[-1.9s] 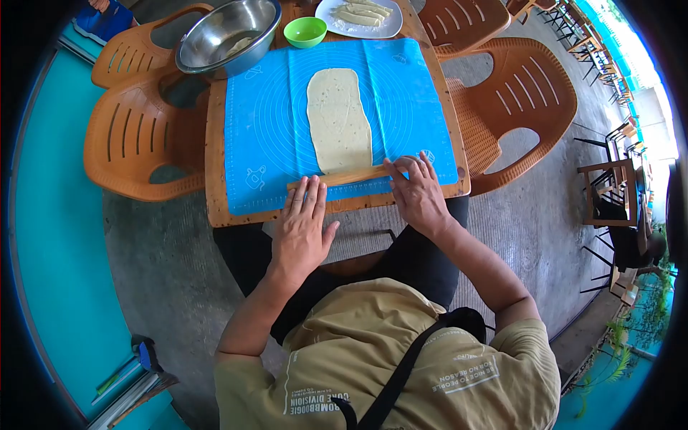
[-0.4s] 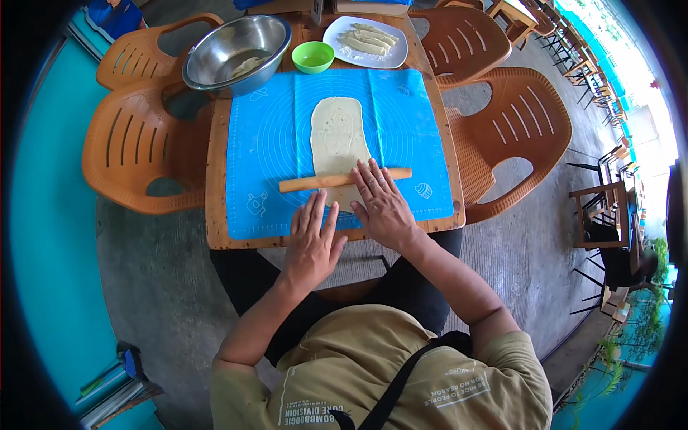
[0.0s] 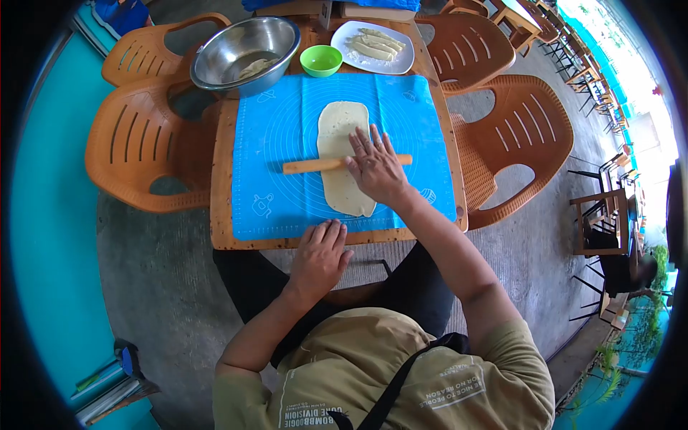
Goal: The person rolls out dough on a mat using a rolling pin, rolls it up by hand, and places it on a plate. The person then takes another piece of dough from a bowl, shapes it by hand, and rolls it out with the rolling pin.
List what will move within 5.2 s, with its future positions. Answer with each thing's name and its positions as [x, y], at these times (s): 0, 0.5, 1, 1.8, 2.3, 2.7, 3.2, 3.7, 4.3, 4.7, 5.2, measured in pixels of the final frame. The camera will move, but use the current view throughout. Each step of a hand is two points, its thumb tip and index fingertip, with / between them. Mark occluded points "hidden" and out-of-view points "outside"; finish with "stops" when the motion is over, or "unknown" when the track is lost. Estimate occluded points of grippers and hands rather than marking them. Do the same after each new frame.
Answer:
wooden rolling pin: [347, 163] [344, 154] [343, 120] [346, 167] [353, 184] [356, 191] [356, 195] [354, 163] [351, 162] [358, 185] [362, 210]
left hand: [350, 251]/[343, 222] [354, 255]/[342, 225] [356, 259]/[342, 225] [354, 262]/[341, 225] [350, 253]/[340, 224] [322, 216]/[315, 185] [331, 228]/[318, 195] [320, 152]/[303, 132] [320, 145]/[303, 120] [324, 201]/[306, 168] [335, 251]/[320, 216]
right hand: [348, 156]/[355, 131] [334, 182]/[342, 146] [323, 102]/[338, 81] [346, 179]/[357, 143] [361, 202]/[361, 171] [368, 211]/[365, 184] [378, 206]/[375, 177] [359, 139]/[367, 114] [358, 137]/[370, 110] [373, 183]/[373, 156] [393, 227]/[382, 203]

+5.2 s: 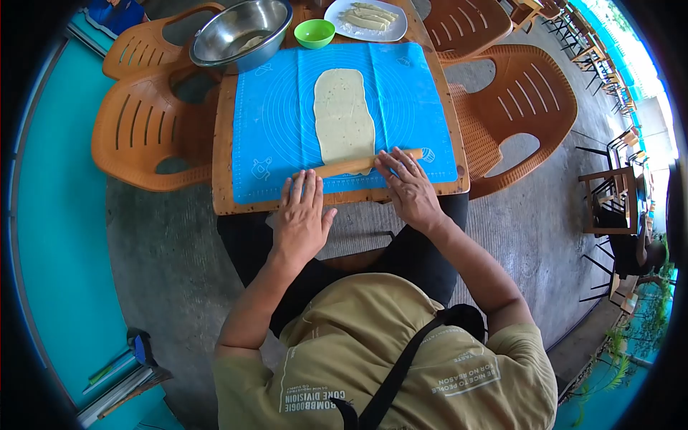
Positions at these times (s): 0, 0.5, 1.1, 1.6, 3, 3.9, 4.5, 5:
wooden rolling pin: [358, 164] [357, 153] [348, 120] [345, 93] [342, 62] [321, 52] stops
left hand: [333, 206]/[317, 173] [337, 182]/[315, 147] [324, 109]/[307, 88] [337, 181]/[313, 150] unknown
right hand: [391, 181]/[378, 157] [377, 167]/[378, 134] [339, 143]/[343, 111] [327, 79]/[337, 60] [349, 49]/[351, 38] [356, 55]/[353, 44] [379, 109]/[380, 97] [374, 170]/[373, 153]

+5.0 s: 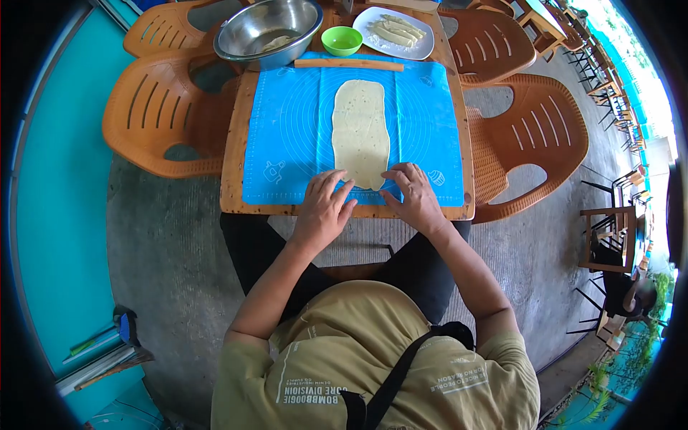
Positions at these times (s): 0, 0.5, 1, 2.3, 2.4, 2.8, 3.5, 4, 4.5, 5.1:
left hand: [354, 200]/[352, 178] [358, 187]/[355, 167] [361, 181]/[357, 162] unknown
right hand: [385, 189]/[386, 173] [382, 187]/[382, 170] [379, 185]/[380, 168] [360, 186]/[362, 160] [358, 183]/[361, 158] [353, 179]/[356, 153] [381, 182]/[385, 154] [370, 174]/[377, 145] [362, 180]/[364, 147] [346, 175]/[348, 143]

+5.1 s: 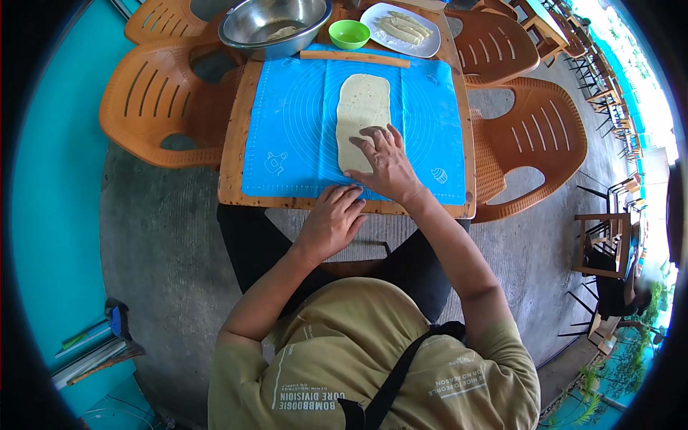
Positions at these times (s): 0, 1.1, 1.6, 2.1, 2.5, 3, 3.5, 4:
left hand: [363, 215]/[362, 199] [365, 217]/[363, 199] [366, 212]/[364, 187] [367, 201]/[366, 178] [353, 189]/[348, 171] [357, 207]/[352, 190] unknown
right hand: [350, 169]/[353, 136] [386, 171]/[389, 146] [387, 190]/[384, 169] unknown

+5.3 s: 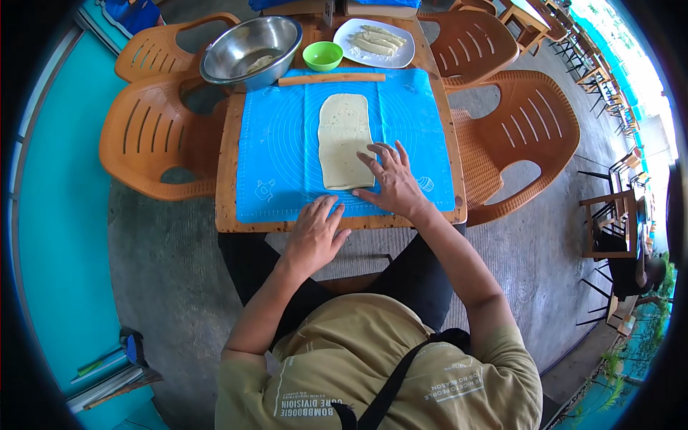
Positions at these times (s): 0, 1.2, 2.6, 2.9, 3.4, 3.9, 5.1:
right hand: [356, 189]/[361, 150] [325, 181]/[329, 142] [367, 181]/[371, 141] [354, 187]/[356, 146] [338, 178]/[339, 139] [322, 173]/[323, 134] [368, 176]/[371, 139]

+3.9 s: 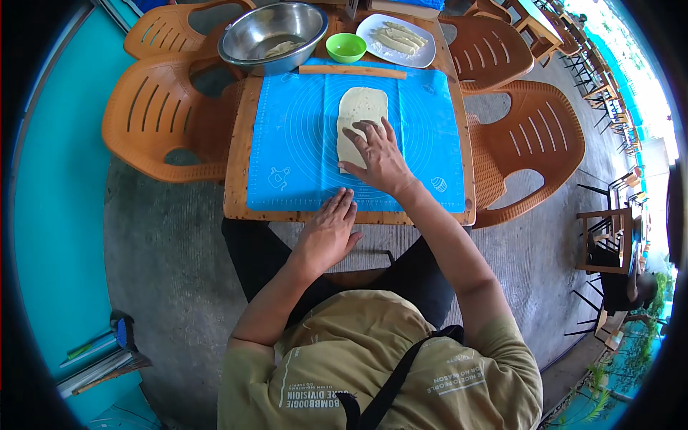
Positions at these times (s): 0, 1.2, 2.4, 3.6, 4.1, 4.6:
right hand: [340, 165]/[345, 126] [385, 172]/[392, 136] [369, 208]/[371, 178] [368, 183]/[369, 156] [367, 169]/[368, 141] [374, 190]/[379, 160]

